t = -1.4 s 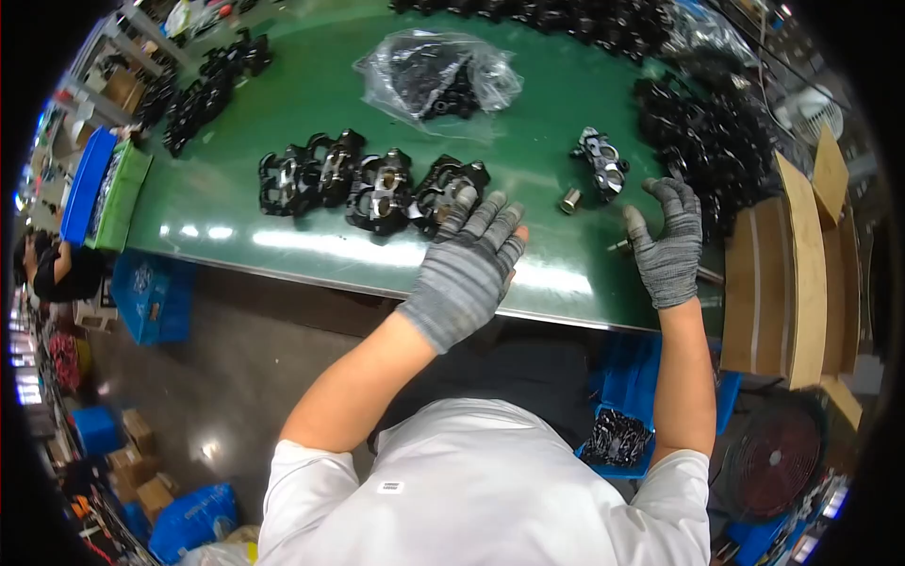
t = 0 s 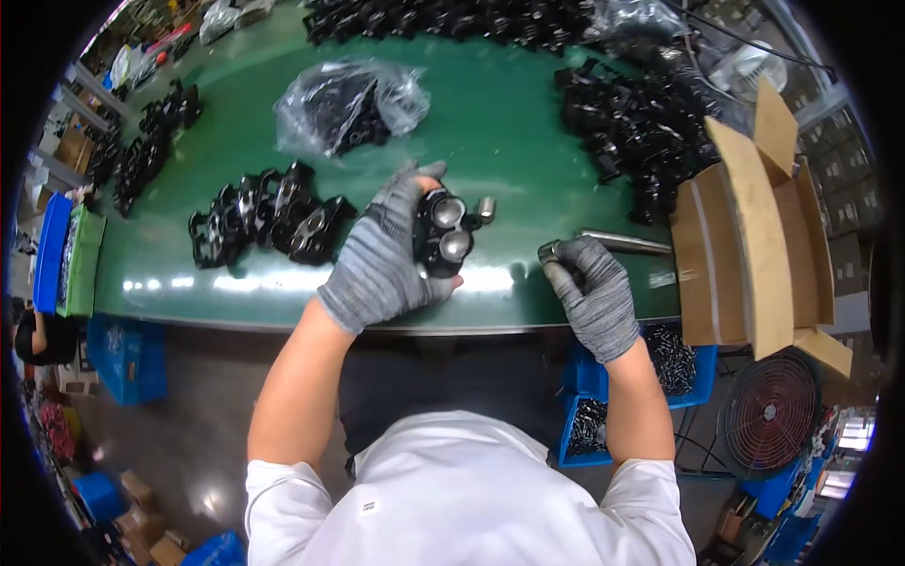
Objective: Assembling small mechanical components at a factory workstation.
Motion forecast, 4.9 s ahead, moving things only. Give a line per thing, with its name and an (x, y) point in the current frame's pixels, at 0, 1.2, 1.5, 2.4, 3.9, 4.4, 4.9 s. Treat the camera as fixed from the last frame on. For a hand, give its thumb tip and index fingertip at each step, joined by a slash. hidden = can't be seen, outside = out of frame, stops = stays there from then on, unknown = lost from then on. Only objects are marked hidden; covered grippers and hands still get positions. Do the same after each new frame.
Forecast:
black pedal with silver plate: (443, 232) (421, 238) (418, 254) (420, 241) (434, 250) (437, 243) (422, 249)
short silver metal sleeve: (486, 209) (486, 209) (486, 209) hidden (532, 210) hidden hidden
left hand: (465, 275)/(441, 172) (449, 289)/(434, 186) (442, 300)/(431, 194) (430, 300)/(430, 185) (454, 303)/(441, 190) (451, 297)/(437, 187) (438, 312)/(435, 200)
right hand: (551, 269)/(555, 253) (455, 275)/(444, 246) (450, 299)/(444, 265) (460, 285)/(445, 244) (533, 217)/(544, 199) (472, 245)/(462, 221) (479, 243)/(453, 210)

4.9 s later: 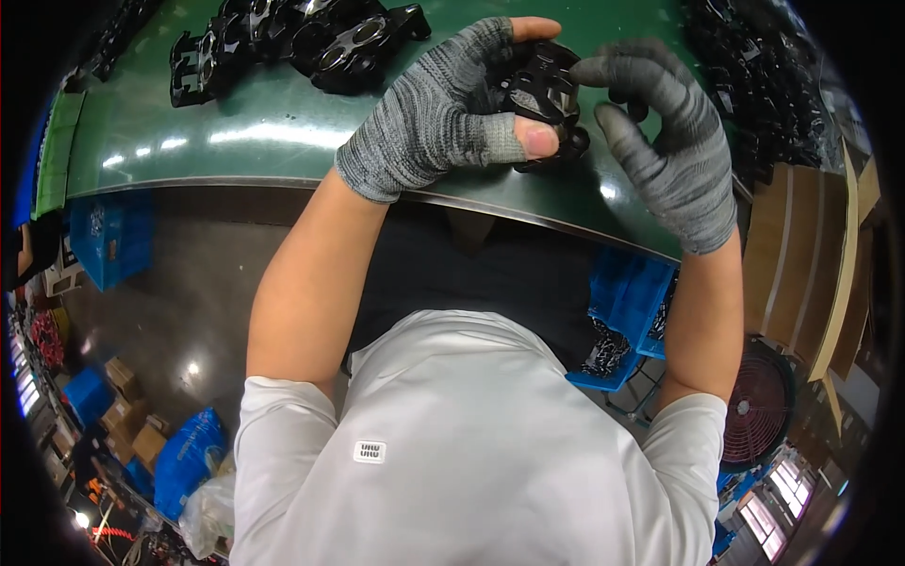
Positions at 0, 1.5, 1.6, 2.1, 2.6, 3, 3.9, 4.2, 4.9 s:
black pedal with silver plate: (543, 99) (536, 96) (513, 91) (530, 92) (535, 117) (514, 113) (547, 111) (552, 106) (538, 100)
handful of small black caps: hidden hidden hidden hidden hidden outside (589, 54) (594, 69) (615, 135)
left hand: (531, 194)/(572, 44) (545, 102)/(539, 35) (544, 114)/(535, 39) (553, 128)/(543, 38) (523, 174)/(509, 52) (529, 167)/(485, 86) (518, 144)/(487, 69) (557, 156)/(536, 73) (510, 70)/(500, 34)
right hand: (598, 120)/(581, 67) (548, 135)/(547, 86) (545, 141)/(535, 94) (547, 144)/(532, 102) outside outside (594, 54)/(593, 39) (613, 76)/(613, 61) (607, 156)/(619, 119)

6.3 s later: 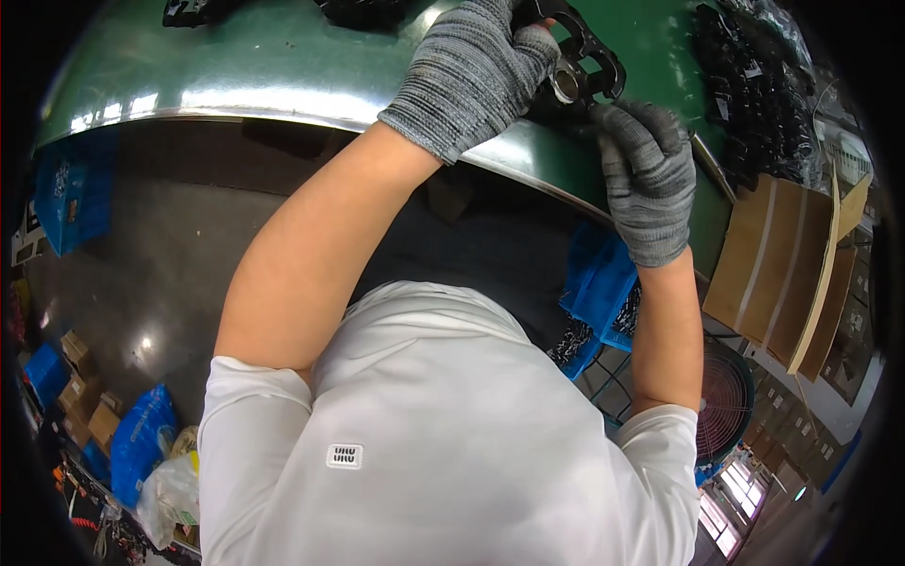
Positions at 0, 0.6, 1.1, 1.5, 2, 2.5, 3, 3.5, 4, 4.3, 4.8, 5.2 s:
black pedal with silver plate: (568, 68) (556, 69) (582, 79) (554, 78) (550, 65) (547, 70) (544, 46) (157, 66) hidden hidden hidden hidden
black pedal with silver plate: (191, 8) (191, 8) (191, 8) (191, 8) (191, 8) (191, 8) (191, 8) (191, 8) (191, 8) (191, 8) (207, 12) (287, 17)
handful of small black caps: hidden hidden hidden hidden hidden hidden hidden (614, 145) (611, 136) outside outside (575, 6)
left hand: (534, 23)/(516, 4) (542, 30)/(522, 11) (553, 29)/(546, 20) (527, 9)/(521, 9) (514, 5)/(508, 5) (515, 6)/(513, 9) (517, 9)/(508, 11) (163, 54)/(176, 49) unknown
right hand: (608, 133)/(603, 112) (597, 135)/(595, 109) (589, 126)/(597, 91) (596, 118)/(614, 93) (564, 127)/(581, 87) (559, 125)/(579, 88) (567, 119)/(588, 81) (595, 147)/(609, 118) (599, 135)/(609, 116) outside outside (585, 14)/outside

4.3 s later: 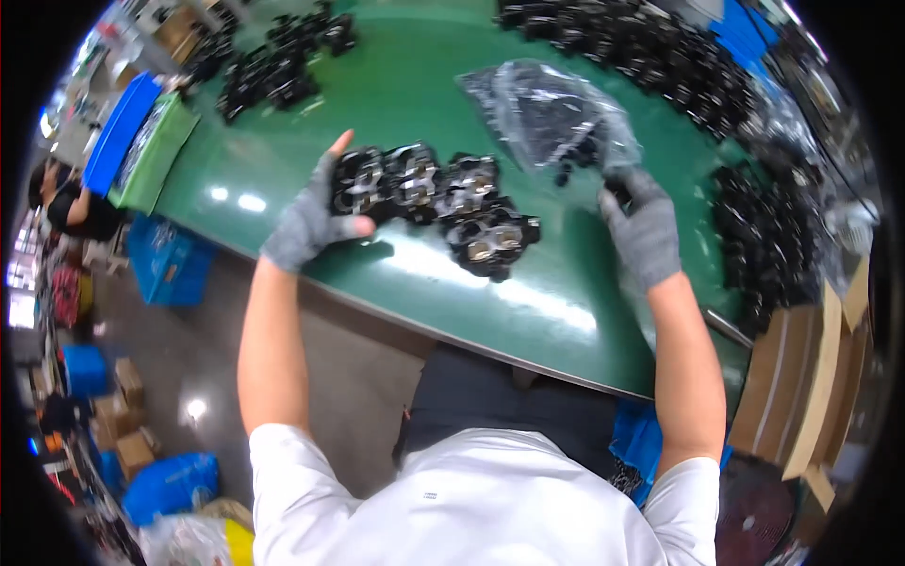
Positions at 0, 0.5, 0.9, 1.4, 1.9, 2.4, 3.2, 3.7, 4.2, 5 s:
black pedal with silver plate: (361, 183) (364, 214) (466, 321) (577, 312) (582, 323) (581, 326) (580, 327) (583, 331) (576, 314) (263, 132)
handful of small black caps: (618, 190) (611, 198) (622, 261) (638, 302) (618, 327) (620, 326) (617, 325) hidden hidden (649, 338)
left hand: (374, 225)/(350, 136) (381, 249)/(343, 185) (474, 365)/(445, 247) (565, 287)/(574, 263) (569, 292)/(580, 269) (568, 294)/(583, 271) (570, 288)/(581, 267) (571, 289)/(584, 269) (568, 271)/(579, 259) (262, 132)/(228, 148)
right hand: (603, 199)/(610, 182) (587, 206)/(594, 190) (627, 271)/(616, 244) (633, 317)/(635, 292) (620, 339)/(622, 320) (623, 340)/(624, 316) (627, 341)/(621, 324) (617, 346)/(617, 324) (614, 341)/(618, 313) (633, 341)/(639, 322)

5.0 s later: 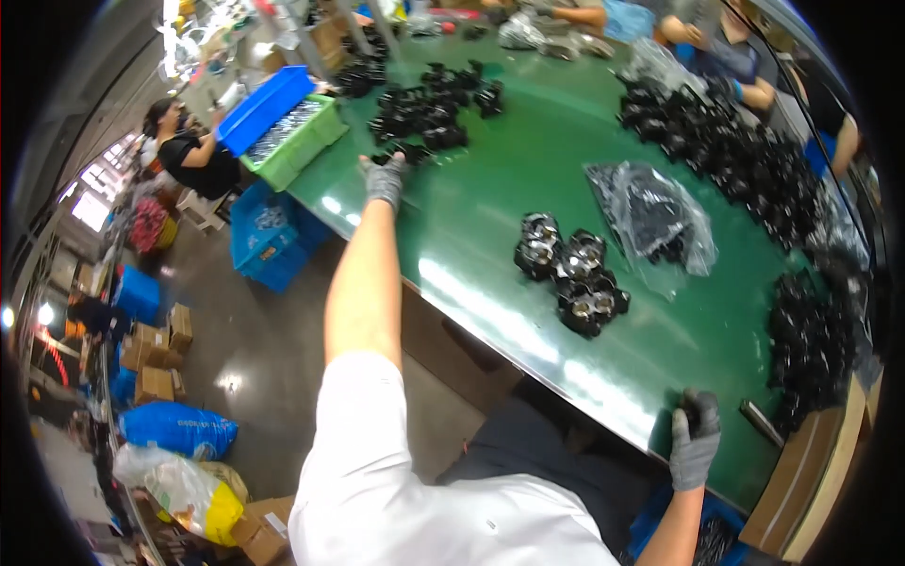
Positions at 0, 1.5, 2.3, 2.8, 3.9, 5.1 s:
black pedal with silver plate: (403, 154) (378, 141) stops
black pedal with silver plate: (537, 245) (497, 288) (627, 368) (622, 369) (631, 372) (479, 274)
handful of small black caps: (692, 412) (721, 344) (663, 372) hidden hidden (665, 396)
left hand: (399, 155)/(363, 157) (476, 285)/(478, 249) (623, 340)/(634, 326) (619, 338)/(628, 321) (615, 328)/(623, 314) (451, 249)/(451, 236)
right hand: (678, 412)/(686, 396) (709, 346)/(709, 329) (660, 388)/(667, 366) (662, 386)/(660, 371) (661, 388)/(668, 365) (652, 407)/(664, 382)

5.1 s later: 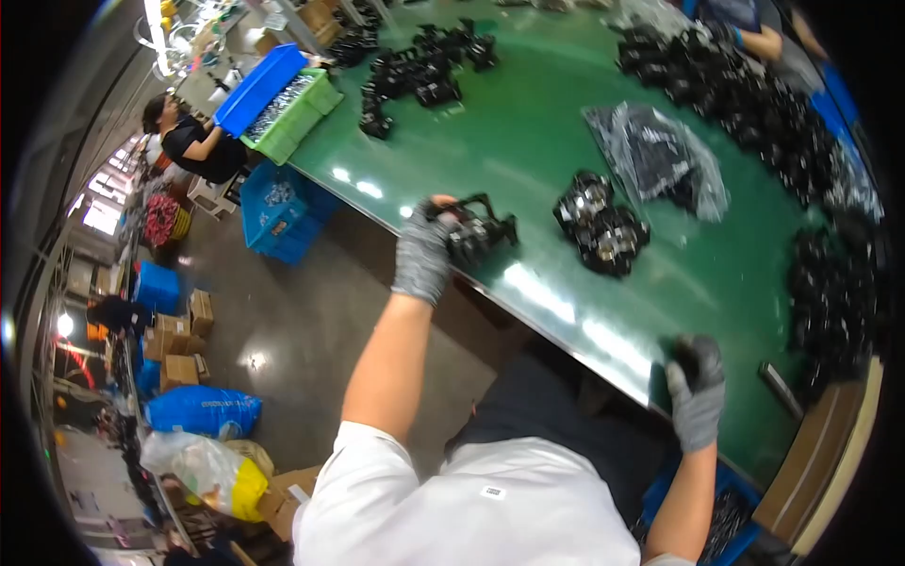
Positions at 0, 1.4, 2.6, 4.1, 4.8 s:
black pedal with silver plate: (478, 232) (433, 69) (412, 61) hidden hidden
black pedal with silver plate: (584, 202) (584, 202) (584, 201) (623, 317) (629, 323)
handful of small black caps: (684, 359) (693, 376) hidden (688, 330) (664, 320)
left hand: (452, 209)/(450, 196) (451, 88)/(404, 66) (582, 241)/(598, 159) (625, 316)/(626, 280) (634, 317)/(630, 297)
right hand: (671, 371)/(684, 344) (673, 375)/(684, 354) (683, 263)/(689, 247) (686, 342)/(695, 320) (666, 334)/(671, 315)

